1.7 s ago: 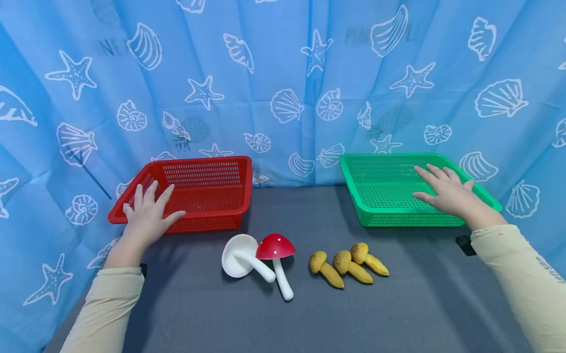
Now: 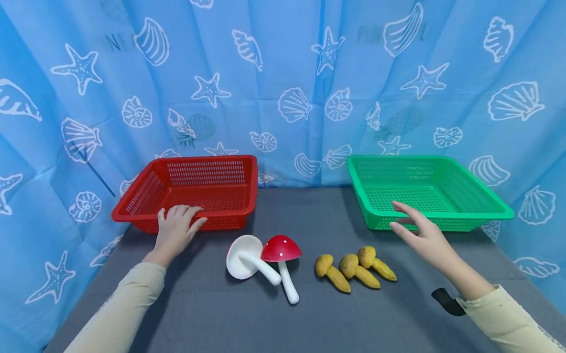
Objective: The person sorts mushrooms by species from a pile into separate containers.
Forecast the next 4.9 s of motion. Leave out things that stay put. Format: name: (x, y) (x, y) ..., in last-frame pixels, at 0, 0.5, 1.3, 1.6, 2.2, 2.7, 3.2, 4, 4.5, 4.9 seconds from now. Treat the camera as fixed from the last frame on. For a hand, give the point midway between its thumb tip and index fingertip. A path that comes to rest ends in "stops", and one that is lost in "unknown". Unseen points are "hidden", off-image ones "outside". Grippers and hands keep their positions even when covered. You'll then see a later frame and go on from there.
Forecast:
red-capped toy mushroom with white stem: (283, 263) (283, 263) (283, 263) (283, 263) (283, 258) (283, 251) (289, 241) (281, 208) (267, 189) (255, 181)
right hand: (398, 213) (365, 228) (319, 258) (311, 263) (300, 261) (297, 256) (296, 248) (287, 217) (272, 199) (262, 191)

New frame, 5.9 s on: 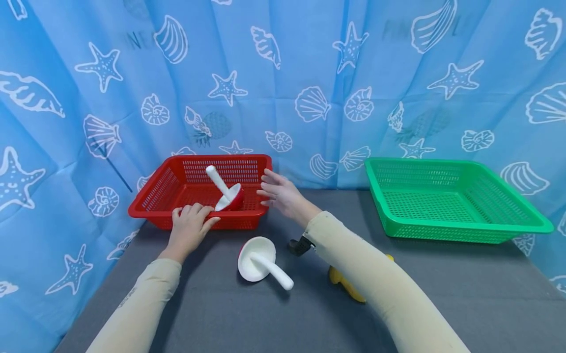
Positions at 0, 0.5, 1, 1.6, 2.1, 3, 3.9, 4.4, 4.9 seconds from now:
red-capped toy mushroom with white stem: (263, 261) (263, 261) (263, 261) (263, 261) (263, 261) (268, 262) (263, 216) (256, 195) (244, 186)
right hand: (268, 177) (291, 201) (297, 212) (296, 236) (288, 265) (286, 266) (286, 221) (278, 198) (264, 188)

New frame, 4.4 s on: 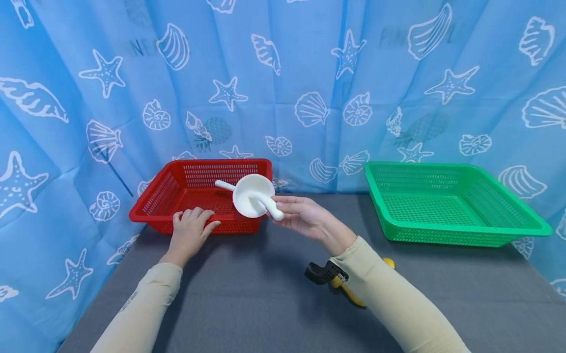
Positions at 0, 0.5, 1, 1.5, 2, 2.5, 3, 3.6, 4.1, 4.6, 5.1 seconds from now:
red-capped toy mushroom with white stem: (257, 197) (245, 188) (219, 199) stops
left hand: (222, 220) (222, 219) (222, 219) (221, 219) (224, 219) (249, 235) (276, 247) (300, 255) (313, 264) (333, 280) (352, 290)
right hand: (278, 201) (264, 192) (261, 190) (299, 194) (337, 195) (372, 199) (403, 204) (424, 207) (424, 221) stops

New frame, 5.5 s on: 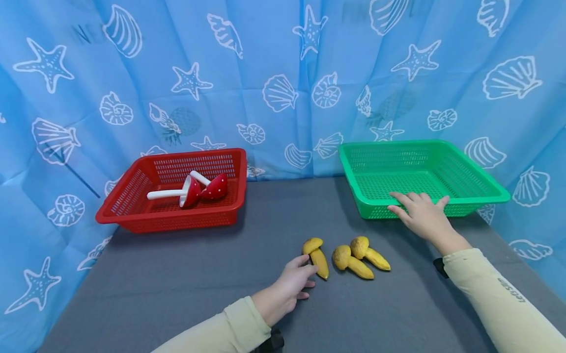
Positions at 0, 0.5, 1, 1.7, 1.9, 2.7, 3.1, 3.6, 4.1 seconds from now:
yellow-brown toy mushroom: (316, 257) (313, 242) (310, 241) (319, 218) (327, 211) (362, 184) (369, 189) (438, 197) hidden
left hand: (318, 261) (317, 246) (313, 245) (324, 222) (331, 215) (366, 188) (370, 179) (356, 200) (342, 233)

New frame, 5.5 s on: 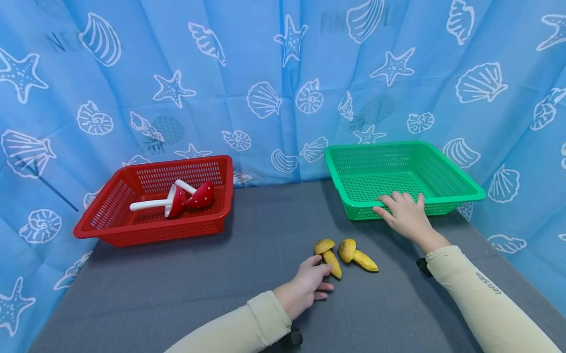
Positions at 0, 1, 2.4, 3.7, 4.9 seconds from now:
yellow-brown toy mushroom: (329, 257) (321, 249) (337, 210) (372, 188) (372, 188)
left hand: (331, 261) (323, 255) (341, 217) (346, 201) (355, 253)

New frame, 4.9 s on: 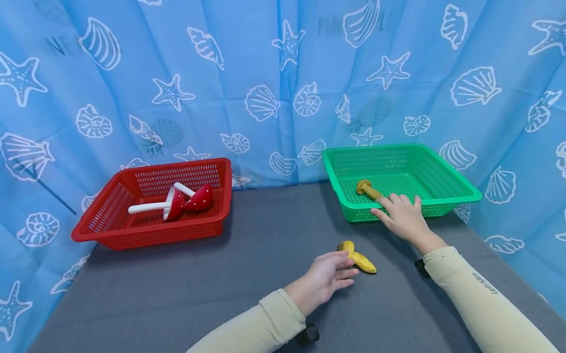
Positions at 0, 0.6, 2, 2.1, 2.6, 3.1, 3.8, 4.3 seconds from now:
yellow-brown toy mushroom: (356, 257) (356, 257) (348, 249) (349, 248) (347, 248) (341, 242) (340, 222) (340, 212)
left hand: (353, 254) (362, 269) (349, 252) (351, 252) (355, 255) (346, 247) (350, 229) (350, 218)

